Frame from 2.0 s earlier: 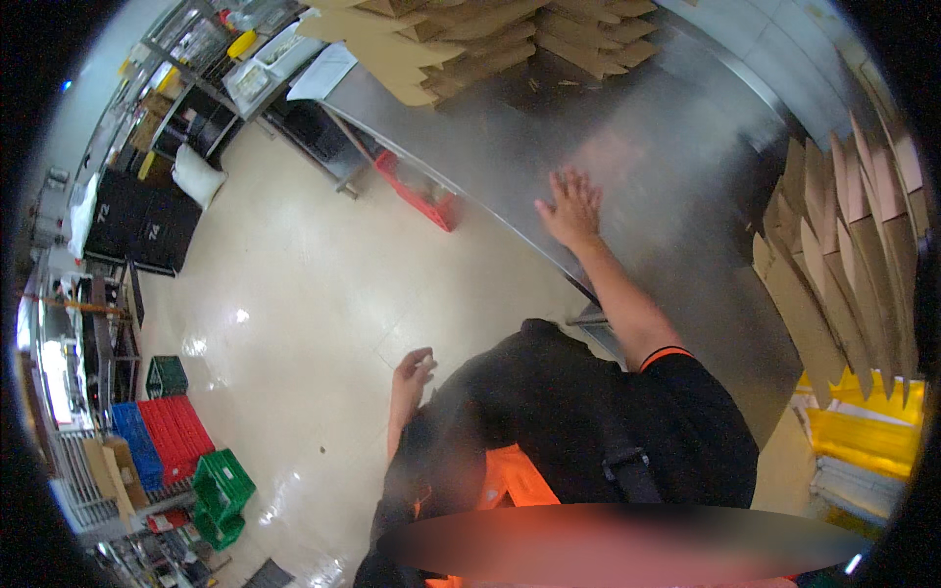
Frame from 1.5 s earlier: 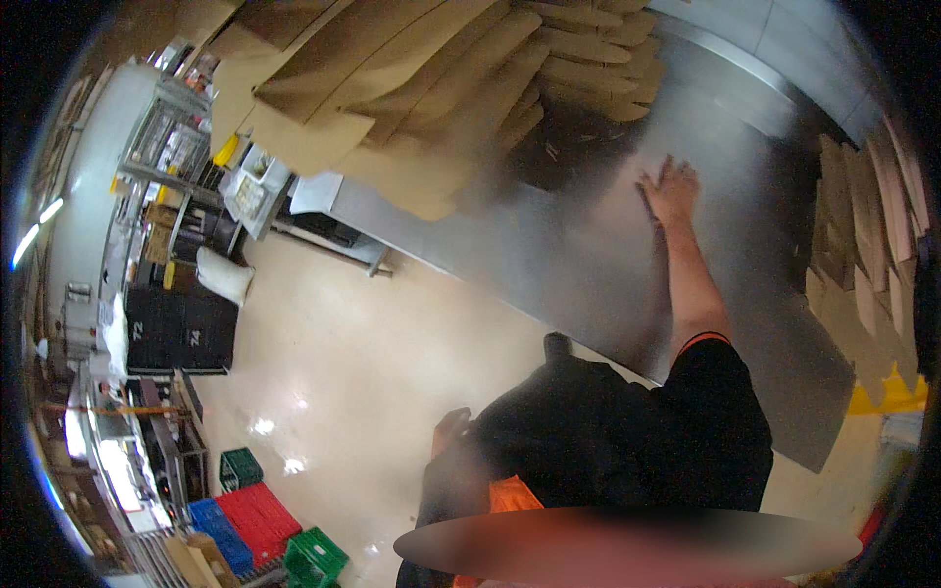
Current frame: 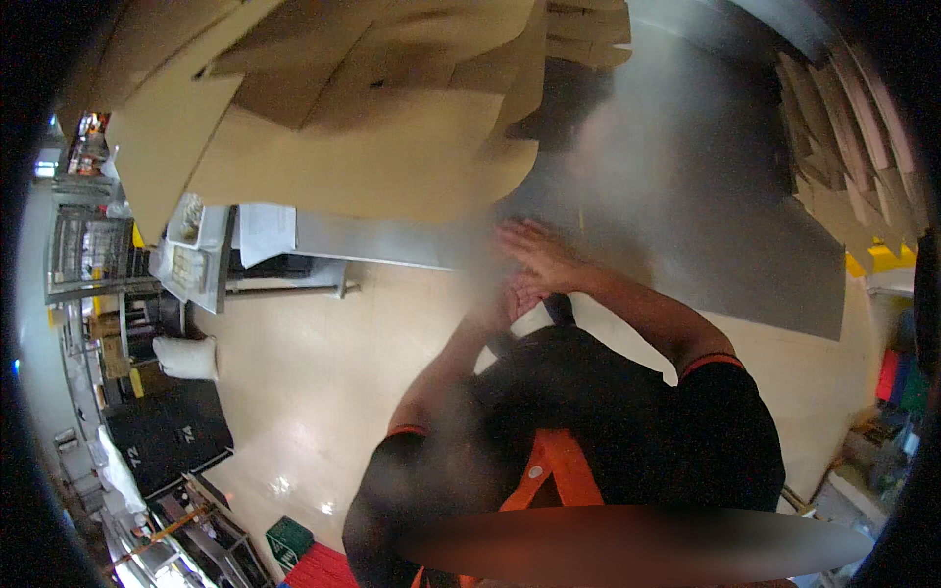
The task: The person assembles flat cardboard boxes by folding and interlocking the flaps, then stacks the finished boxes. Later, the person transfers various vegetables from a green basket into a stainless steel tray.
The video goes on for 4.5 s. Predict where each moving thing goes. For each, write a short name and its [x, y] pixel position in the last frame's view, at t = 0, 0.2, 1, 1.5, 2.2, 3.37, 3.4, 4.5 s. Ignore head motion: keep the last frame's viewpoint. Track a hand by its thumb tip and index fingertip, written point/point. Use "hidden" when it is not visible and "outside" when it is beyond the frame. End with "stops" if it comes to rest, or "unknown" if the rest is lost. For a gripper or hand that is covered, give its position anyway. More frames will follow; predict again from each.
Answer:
small cardboard scraps: [522, 216] [521, 255] [481, 295] [458, 319] hidden hidden hidden hidden
left hand: [519, 280]/[539, 275] [518, 276]/[541, 270] [490, 280]/[497, 268] [442, 310]/[456, 301] [328, 487]/[320, 487] [546, 489]/[550, 487] [539, 493]/[543, 491] [530, 554]/[532, 546]
right hand: [522, 274]/[502, 236] [574, 246]/[586, 205] [493, 303]/[477, 271] [452, 321]/[433, 309] [319, 488]/[325, 496] [368, 570]/[378, 572] [372, 574]/[381, 577] outside

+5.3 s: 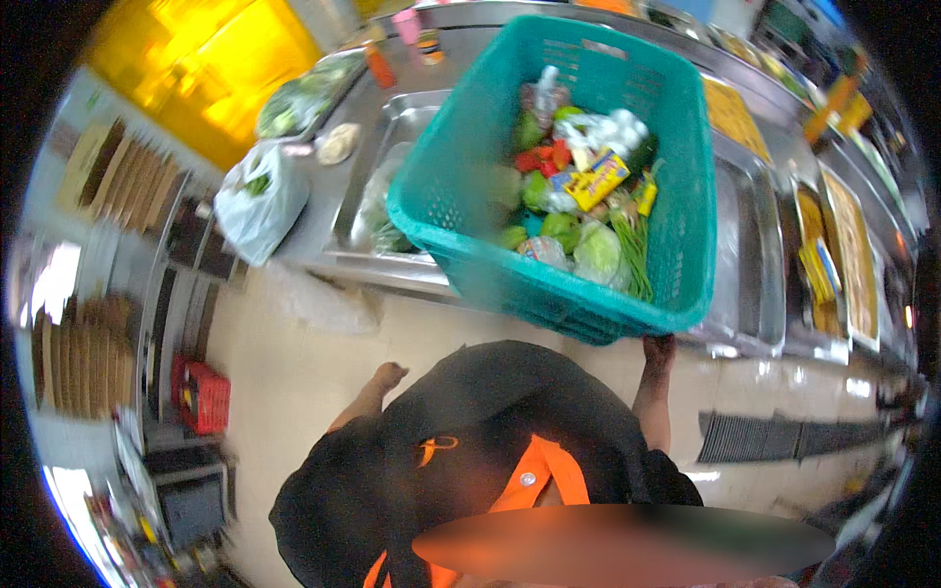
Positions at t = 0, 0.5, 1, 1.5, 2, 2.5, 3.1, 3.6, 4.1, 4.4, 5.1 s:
clear bag of white eggs: [610, 134] [610, 134] [610, 134] [610, 134] [623, 150] [635, 140] [480, 62] [433, 212] [453, 242] [410, 227] [415, 225]
left hand: [409, 370]/[402, 371] [450, 413]/[444, 415] [422, 377]/[418, 378] [358, 320]/[361, 322] [325, 282]/[317, 275] [419, 223]/[416, 186] [358, 207]/[361, 209] [374, 227]/[376, 203] [416, 240]/[420, 199] [408, 237]/[420, 221] [391, 252]/[403, 233]
right hand: [668, 326]/[666, 320] [670, 302]/[669, 300] [721, 394]/[718, 395] [641, 128]/[648, 107] [607, 142]/[614, 121] [649, 106]/[655, 100] outside [407, 187]/[411, 180] [423, 213]/[430, 209] [359, 195]/[368, 187] [239, 162]/[277, 122]

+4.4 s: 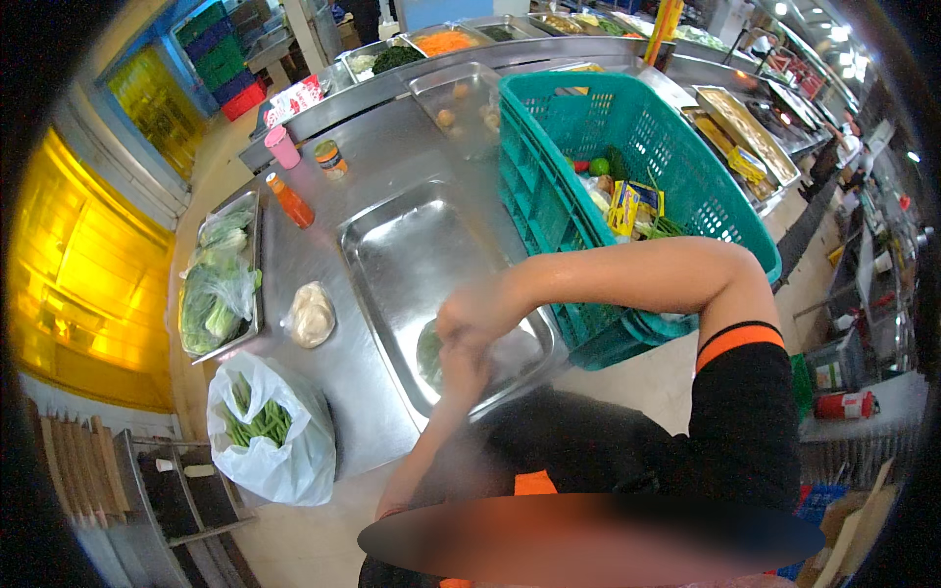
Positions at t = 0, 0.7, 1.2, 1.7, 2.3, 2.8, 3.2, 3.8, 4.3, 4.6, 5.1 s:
clear bag of reddish-brown pieces: hidden hidden hidden [523, 164] [537, 84] [374, 256] stops
pair of yellow boxes: [634, 209] [634, 209] [634, 209] [634, 209] [634, 209] [634, 209] [634, 209] [620, 226] [619, 194] [627, 196] [623, 101]
left hand: [487, 361]/[485, 339] [480, 387]/[480, 362] [479, 389]/[477, 363] [473, 388]/[473, 361] [483, 382]/[478, 356] [485, 380]/[481, 356] [479, 384]/[476, 359] [476, 391]/[474, 365] [477, 388]/[474, 365] [481, 386]/[476, 364] [458, 345]/[429, 312]
right hand: [468, 353]/[461, 339] [741, 369]/[720, 300] [589, 71]/[601, 71] [530, 161]/[532, 153] [546, 53]/[532, 61] [412, 162]/[404, 166] [614, 154]/[612, 151] [645, 223]/[633, 204] [640, 214]/[646, 201] [644, 223]/[649, 207] [651, 114]/[647, 116]

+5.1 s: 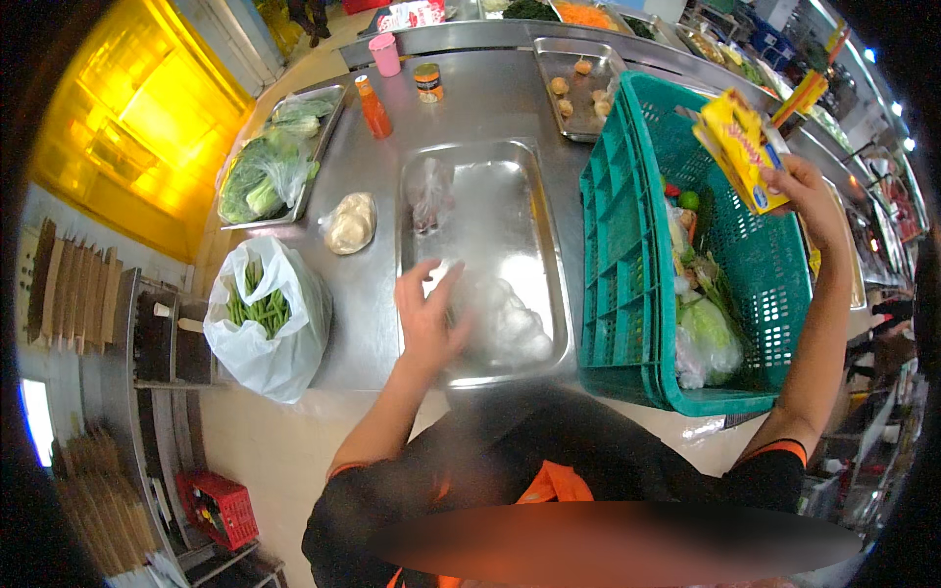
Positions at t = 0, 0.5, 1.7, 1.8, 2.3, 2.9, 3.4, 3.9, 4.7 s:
pair of yellow boxes: [741, 150] [458, 211] [463, 263] stops
small clear packets of pale ingredients: [688, 246] [688, 246] [688, 246] [689, 256] [686, 257] [518, 243] [453, 223] hidden hidden
left hand: [477, 312]/[462, 269] [467, 211]/[456, 191] [426, 280]/[427, 254] [423, 279]/[426, 255] [407, 274]/[410, 261] [488, 210]/[529, 205] [448, 229]/[444, 199] [453, 265]/[441, 236] [456, 264]/[443, 240]
right hand: [763, 176]/[757, 176] [595, 233]/[591, 154] [675, 259]/[669, 242] [661, 271]/[659, 240] [663, 265]/[662, 250] [503, 246]/[502, 189] [713, 217]/[715, 196] [688, 294]/[699, 282] [684, 297]/[701, 285]

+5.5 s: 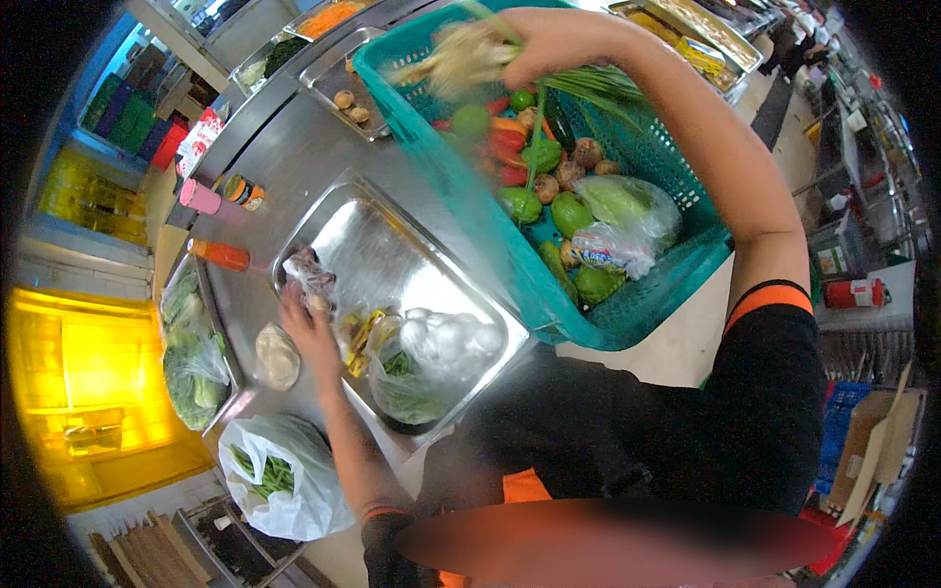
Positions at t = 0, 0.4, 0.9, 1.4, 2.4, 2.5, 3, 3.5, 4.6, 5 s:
bunch of green onions: [541, 66] [344, 145] [302, 233] [396, 253] [400, 286] [400, 286] [408, 264] stops
napa cabbage in a clear bag: [626, 210] [626, 210] [626, 210] [619, 207] [317, 258] [302, 266] [354, 232] stops
left hand: [320, 298]/[296, 281] [366, 287]/[382, 224] [346, 233]/[342, 224] [418, 279]/[397, 261] [322, 274]/[319, 250] [314, 274]/[299, 261] [436, 225]/[425, 213] [418, 261]/[398, 245] [411, 400]/[372, 394] [415, 396]/[376, 388]
right hand: [510, 92]/[486, 75] [360, 251]/[340, 250] [576, 140]/[539, 107] [620, 225]/[595, 175] [524, 220]/[461, 157] [526, 189]/[480, 139] [529, 174]/[498, 134] [531, 98]/[522, 75] [515, 121]/[522, 101] [538, 98]/[524, 85]

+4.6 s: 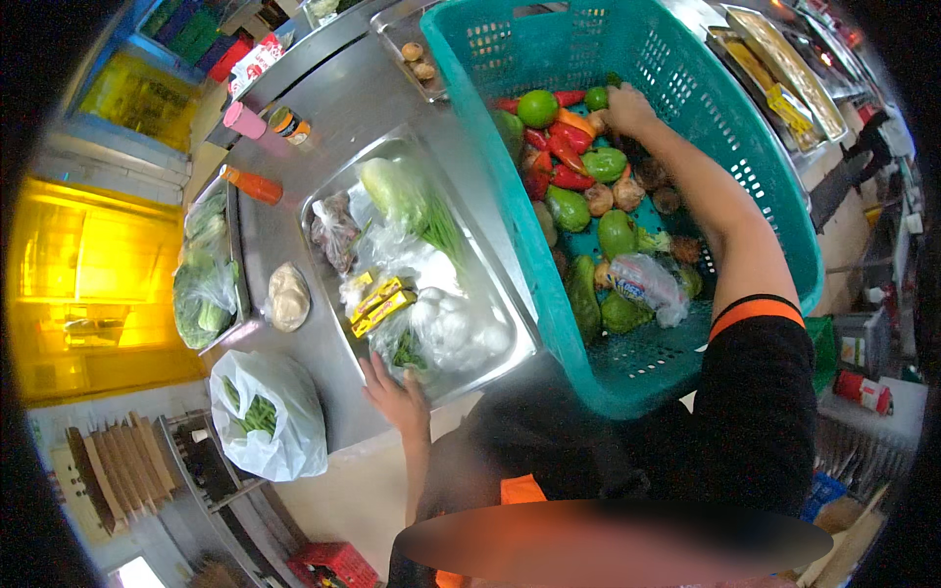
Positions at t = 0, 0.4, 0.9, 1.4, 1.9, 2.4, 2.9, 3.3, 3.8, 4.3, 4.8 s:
dark green cucumber: [626, 121] [638, 109] [445, 136] [375, 228] stops
clear bag with colorful printed packet: [647, 285] [647, 285] [647, 285] [647, 285] [644, 288] [661, 274] [640, 279] [727, 155] [867, 189] [758, 175] hidden
left hand: [408, 369]/[372, 354] [413, 365]/[377, 348] [422, 361]/[384, 343] [422, 365]/[385, 345] [414, 364]/[380, 345] [415, 363]/[382, 345] [414, 361]/[382, 345] [402, 356]/[374, 340] [387, 348]/[358, 334] [388, 354]/[359, 340] [405, 363]/[375, 348]
right hand: [586, 115]/[599, 96] [616, 99]/[604, 80] [413, 161]/[377, 149] [458, 164]/[451, 136] [649, 297]/[656, 273] [663, 258]/[662, 252] [643, 266]/[637, 259] [680, 113]/[657, 89] [850, 151]/[845, 138] [746, 186]/[750, 185] [817, 193]/[813, 181]

